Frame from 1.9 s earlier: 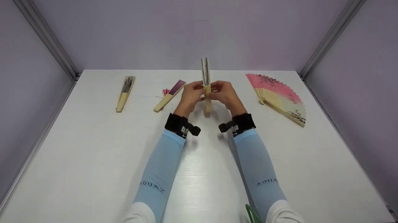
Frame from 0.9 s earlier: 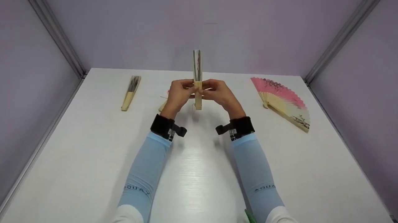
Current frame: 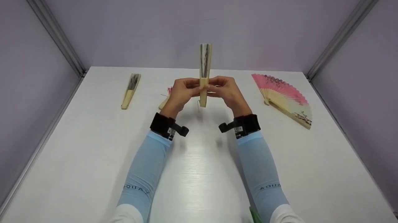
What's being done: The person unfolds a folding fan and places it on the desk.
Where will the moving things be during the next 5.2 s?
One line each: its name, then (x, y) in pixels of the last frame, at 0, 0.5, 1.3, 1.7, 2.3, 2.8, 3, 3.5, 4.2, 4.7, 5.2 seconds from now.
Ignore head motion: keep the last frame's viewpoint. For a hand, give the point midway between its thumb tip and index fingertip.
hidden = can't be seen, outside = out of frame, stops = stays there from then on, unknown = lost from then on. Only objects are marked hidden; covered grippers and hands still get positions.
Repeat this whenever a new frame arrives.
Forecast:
white folding fan with red flowers: (205, 76) (203, 73) (203, 71) (202, 69) (202, 66) (201, 66) (200, 66) (201, 64) (203, 56) stops
left hand: (205, 83) (202, 82) (200, 81) (198, 80) (195, 78) (193, 77) (193, 77) (191, 77) (190, 74) (192, 75) (194, 77)
right hand: (205, 84) (206, 85) (208, 81) (209, 80) (211, 79) (211, 79) (211, 78) (213, 77) (222, 72) stops

